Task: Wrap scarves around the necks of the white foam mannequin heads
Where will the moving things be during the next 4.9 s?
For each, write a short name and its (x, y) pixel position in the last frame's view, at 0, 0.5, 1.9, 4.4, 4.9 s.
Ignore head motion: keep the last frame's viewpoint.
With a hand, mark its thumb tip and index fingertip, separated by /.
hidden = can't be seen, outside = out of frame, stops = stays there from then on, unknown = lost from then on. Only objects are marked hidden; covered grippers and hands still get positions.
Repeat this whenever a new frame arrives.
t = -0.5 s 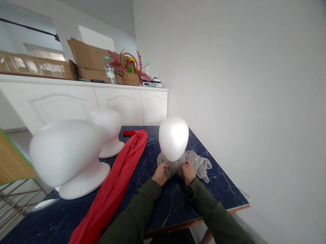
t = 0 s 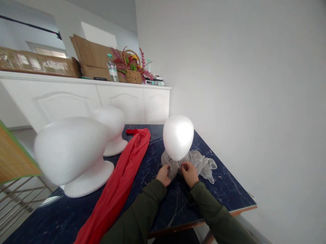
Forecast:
gray scarf: (195, 165) (194, 165) (193, 167) (179, 196) (172, 201)

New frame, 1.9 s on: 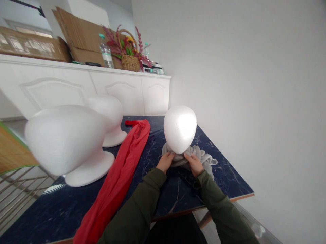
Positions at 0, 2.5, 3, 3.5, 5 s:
gray scarf: (194, 158) (181, 189) (173, 195) (184, 191) (188, 192)
left hand: (175, 153)/(177, 155) outside/(182, 206) outside/(169, 211) unknown

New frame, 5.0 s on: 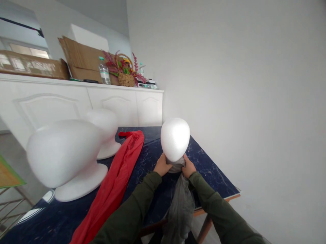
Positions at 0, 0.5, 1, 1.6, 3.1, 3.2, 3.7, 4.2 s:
white foam mannequin head: (175, 142) (207, 118) (194, 125) (191, 128) stops
white foam mannequin head: (67, 157) (67, 157) (67, 157) (67, 157) (74, 143) (107, 138) (171, 145) (164, 145)
gray scarf: (181, 197) (224, 172) (193, 141) (189, 141) stops
right hand: (185, 168)/(183, 153) (222, 139)/(215, 131) (201, 141)/(197, 134) (196, 144)/(198, 137) (74, 190)/(99, 151) (97, 179)/(116, 149) (165, 162)/(173, 150) unknown

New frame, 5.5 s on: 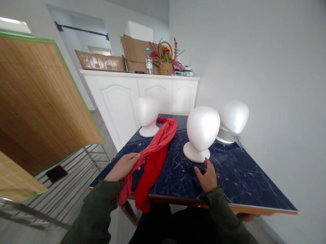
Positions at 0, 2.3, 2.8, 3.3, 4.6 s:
coral pink scarf: (153, 146) (185, 104) (183, 133) (183, 142) (197, 163)
left hand: (143, 155)/(144, 161) (166, 118)/(163, 122) (179, 135)/(182, 139) unknown
right hand: (195, 168)/(204, 159) (218, 87)/(217, 93) (229, 142)/(229, 150) (231, 156)/(228, 159) (200, 170)/(196, 169)

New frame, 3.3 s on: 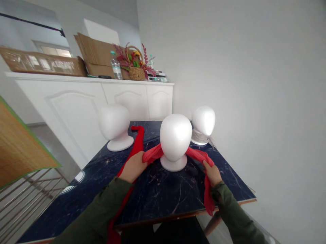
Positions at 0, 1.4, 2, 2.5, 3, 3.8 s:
coral pink scarf: (155, 153) (169, 175) (169, 175) (170, 175) (170, 177) (168, 175)
right hand: (203, 160)/(201, 163) (175, 180)/(172, 180) (168, 184)/(169, 181) (172, 179)/(177, 168) (177, 177)/(174, 176) (182, 171)/(183, 173)

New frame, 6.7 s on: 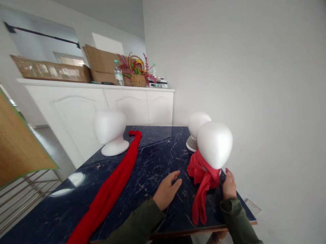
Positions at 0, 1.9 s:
dark red scarf: (113, 186) (144, 164)
right hand: (229, 173)/(226, 169) (151, 143)/(151, 143)

